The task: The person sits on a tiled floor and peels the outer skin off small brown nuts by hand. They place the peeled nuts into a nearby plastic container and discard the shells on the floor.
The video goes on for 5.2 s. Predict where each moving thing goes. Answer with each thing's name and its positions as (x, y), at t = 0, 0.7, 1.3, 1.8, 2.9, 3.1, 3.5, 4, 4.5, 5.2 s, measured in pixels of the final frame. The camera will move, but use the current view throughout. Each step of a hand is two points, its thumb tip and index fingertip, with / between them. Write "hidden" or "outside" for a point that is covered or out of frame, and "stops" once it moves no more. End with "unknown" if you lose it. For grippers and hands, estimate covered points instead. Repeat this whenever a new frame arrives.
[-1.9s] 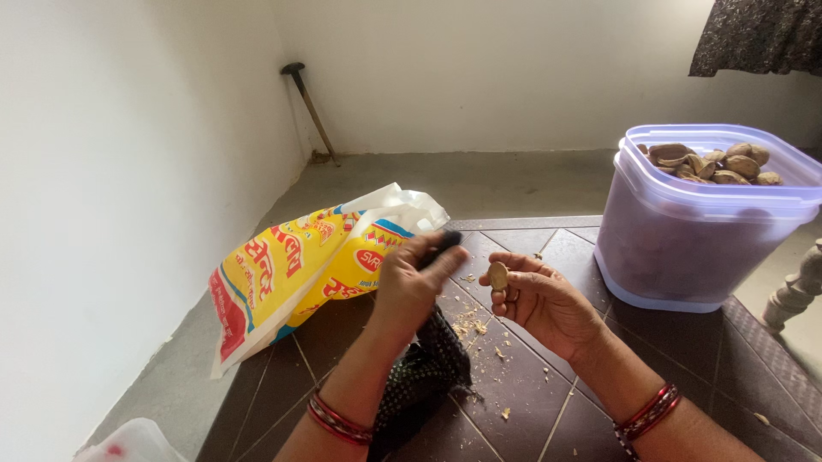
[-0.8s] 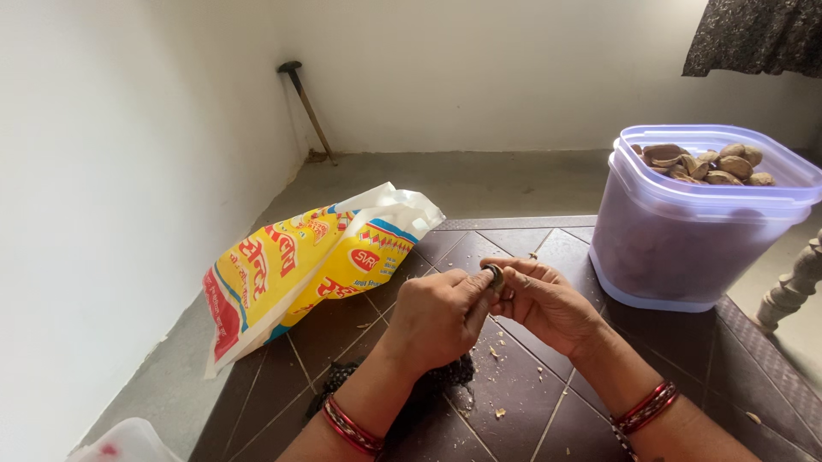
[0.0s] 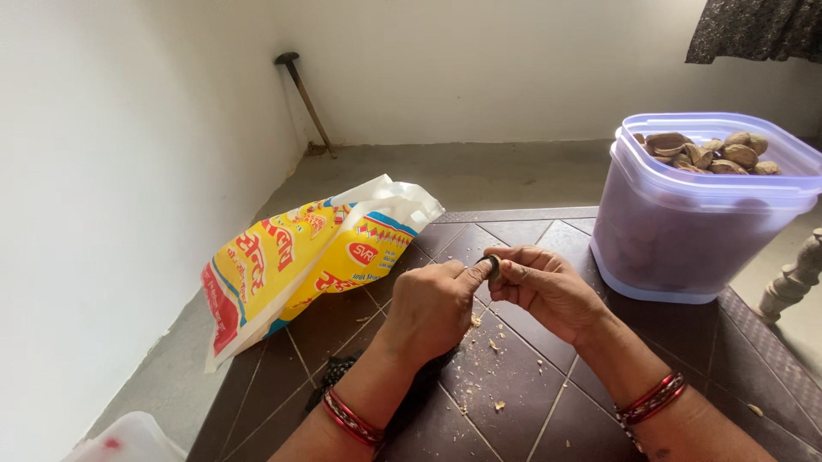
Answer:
black dotted cloth: (419, 388) (424, 389) (416, 394) (453, 365) (425, 363) (428, 364) (431, 371) (427, 355) (432, 370) (432, 368)
small brown nut shell: (492, 264) (480, 276) (479, 270) (477, 266) (490, 272) (490, 271) (488, 270) (494, 274) stops
left hand: (473, 293)/(490, 267) (473, 284)/(481, 272) (470, 283)/(480, 269) (471, 269)/(481, 265) (459, 270)/(469, 270) (458, 264)/(465, 257) (485, 278)/(496, 268) (442, 259)/(452, 260) (480, 281)/(488, 272) (476, 268)/(473, 266)
right hand: (511, 262)/(490, 255) (496, 272)/(474, 266) (497, 267)/(475, 261) (493, 269)/(473, 257) (510, 266)/(484, 256) (509, 264)/(483, 256) (505, 267)/(482, 262) (515, 270)/(488, 254) (507, 272)/(480, 265) (498, 272)/(485, 266)

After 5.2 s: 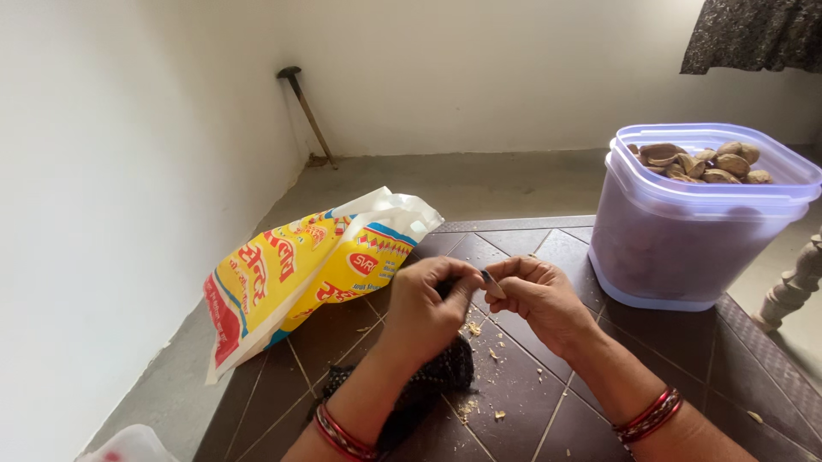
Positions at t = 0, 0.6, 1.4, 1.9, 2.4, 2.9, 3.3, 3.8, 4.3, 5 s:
black dotted cloth: (432, 376) (443, 369) (448, 370) (454, 370) (458, 368) (432, 391) (462, 367) (443, 370) (455, 366) (459, 360)
small brown nut shell: (492, 285) (487, 277) (482, 298) (498, 271) (489, 283) (504, 268) (492, 279) (486, 295) (483, 279) (483, 274)
left hand: (475, 277)/(472, 275) (474, 281)/(473, 280) (475, 281)/(472, 278) (486, 297)/(479, 302) (479, 287)/(476, 287) (490, 302)/(493, 305) (480, 286)/(478, 287) (477, 292)/(477, 285) (473, 284)/(478, 276) (468, 272)/(466, 279)
right hand: (497, 280)/(484, 275) (494, 277)/(494, 272) (483, 297)/(488, 296) (500, 273)/(505, 268) (492, 283)/(490, 282) (507, 268)/(507, 267) (499, 272)/(496, 268) (485, 300)/(481, 298) (486, 285)/(477, 295) (488, 286)/(481, 266)

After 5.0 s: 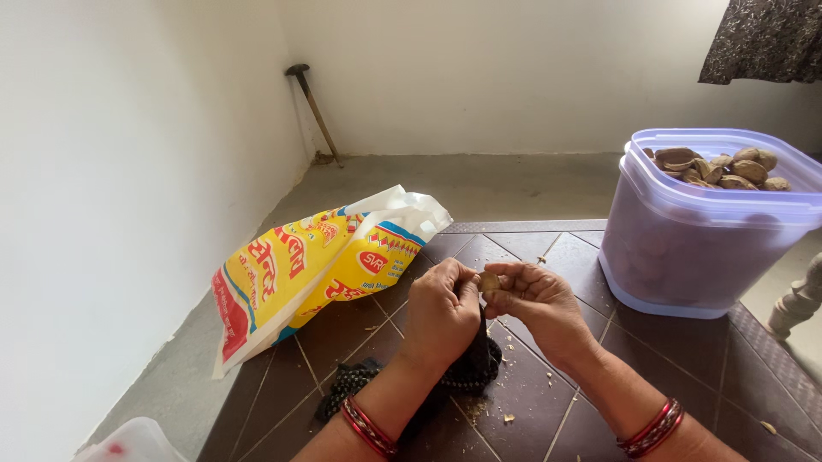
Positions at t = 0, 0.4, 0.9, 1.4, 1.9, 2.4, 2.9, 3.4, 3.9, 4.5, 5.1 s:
black dotted cloth: (462, 367) (439, 366) (445, 380) (454, 376) (454, 379) (433, 366) (416, 372) (370, 389) (346, 392) (353, 400) (367, 401)
yellow printed plastic bag: (320, 268) (320, 268) (320, 268) (320, 268) (320, 268) (320, 268) (320, 268) (328, 267) (324, 301) (319, 298) (367, 298)
small brown nut shell: (488, 281) (498, 289) (488, 298) (483, 291) (487, 297) (490, 294) hidden hidden hidden hidden hidden
left hand: (474, 279)/(471, 285) (464, 272)/(468, 270) (488, 307)/(478, 287) (478, 292)/(465, 282) (481, 298)/(472, 291) (456, 267)/(433, 269) (451, 261)/(436, 265) (346, 247)/(311, 216) (310, 248)/(319, 245) (308, 238)/(314, 247) (379, 239)/(374, 242)
right hand: (493, 293)/(487, 273) (513, 285)/(496, 280) (504, 298)/(490, 298) (497, 292)/(484, 291) (493, 291)/(480, 296) (504, 286)/(481, 279) (642, 161)/(655, 130) (424, 253)/(438, 259) (445, 281)/(432, 291) (371, 313)/(365, 310) (442, 334)/(432, 326)

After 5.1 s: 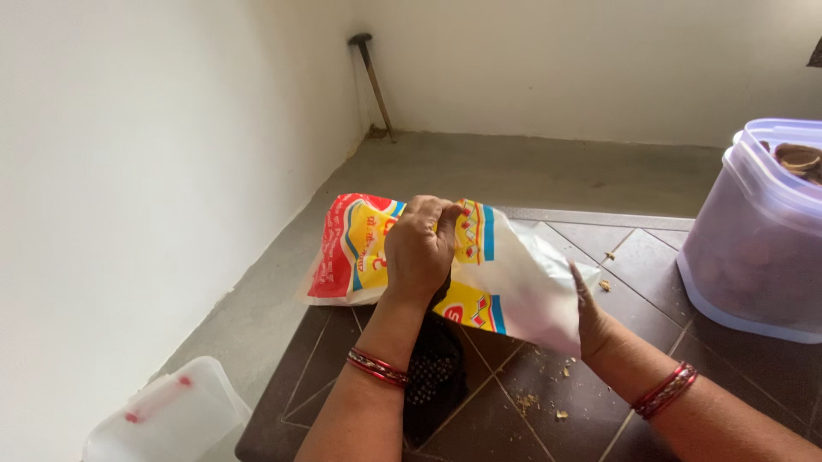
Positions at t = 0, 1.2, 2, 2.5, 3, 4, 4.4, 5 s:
black dotted cloth: (434, 370) (416, 365) (404, 351) (404, 342) (383, 250) (439, 378) (439, 378) (485, 330)
yellow printed plastic bag: (443, 267) (444, 264) (404, 246) (399, 222) (405, 107) (402, 83) (463, 189) (482, 200)
left hand: (457, 208)/(450, 211) (404, 246)/(383, 227) (415, 213)/(395, 196) (378, 195)/(380, 185) (347, 48)/(343, 41) (396, 189)/(370, 171) (456, 239)/(421, 198) (554, 240)/(532, 208)
right hand: (508, 312)/(496, 303) (489, 302)/(483, 274) (623, 253)/(617, 251) (621, 270)/(632, 261) (436, 248)/(474, 144) (528, 183)/(535, 184) (619, 248)/(627, 249) (579, 260)/(564, 267)

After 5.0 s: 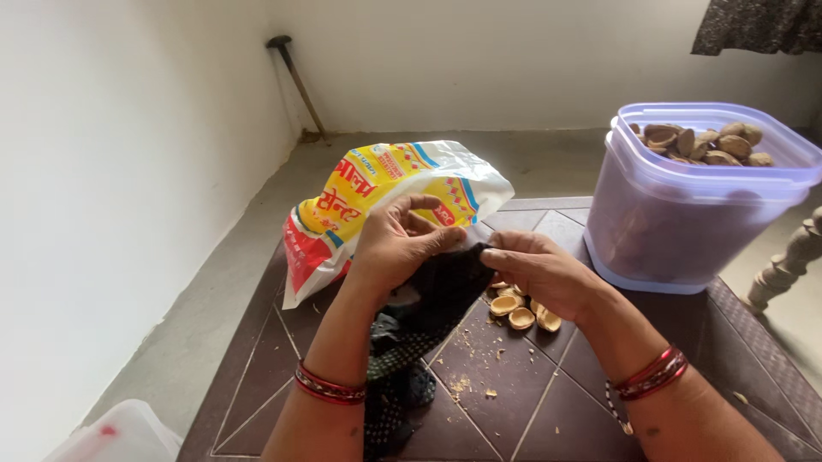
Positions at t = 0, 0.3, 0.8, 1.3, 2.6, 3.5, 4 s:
black dotted cloth: (414, 327) (431, 332) (402, 316) (412, 362) (427, 370) (416, 356) (428, 375)
left hand: (462, 235)/(443, 206) (455, 254)/(456, 258) (394, 189)/(407, 185) (459, 266)/(466, 253) (499, 262)/(507, 249) (472, 249)/(483, 247) (504, 270)/(516, 248)
right hand: (488, 251)/(477, 258) (513, 238)/(508, 253) (504, 283)/(503, 278) (513, 320)/(489, 281) (525, 254)/(506, 226) (523, 257)/(502, 235) (532, 238)/(513, 224)

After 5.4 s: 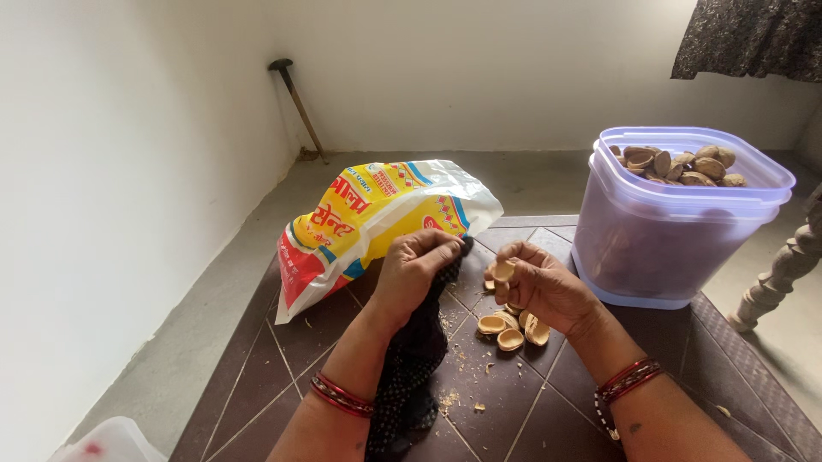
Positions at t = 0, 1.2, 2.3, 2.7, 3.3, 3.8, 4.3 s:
black dotted cloth: (414, 353) (429, 364) (422, 347) (419, 349) (425, 356) stops
oval brown nut shell half: (502, 272) (482, 263) (700, 157) stops
left hand: (456, 249)/(465, 248) (470, 259)/(466, 257) (450, 238)/(448, 242) (449, 241)/(449, 244) (462, 257)/(461, 250) (466, 253)/(468, 246) (469, 258)/(475, 255)
right hand: (517, 261)/(504, 258) (493, 255)/(471, 264) (492, 280)/(502, 275) (484, 276)/(481, 274) (473, 259)/(471, 254) (487, 254)/(473, 238) (491, 252)/(478, 248)

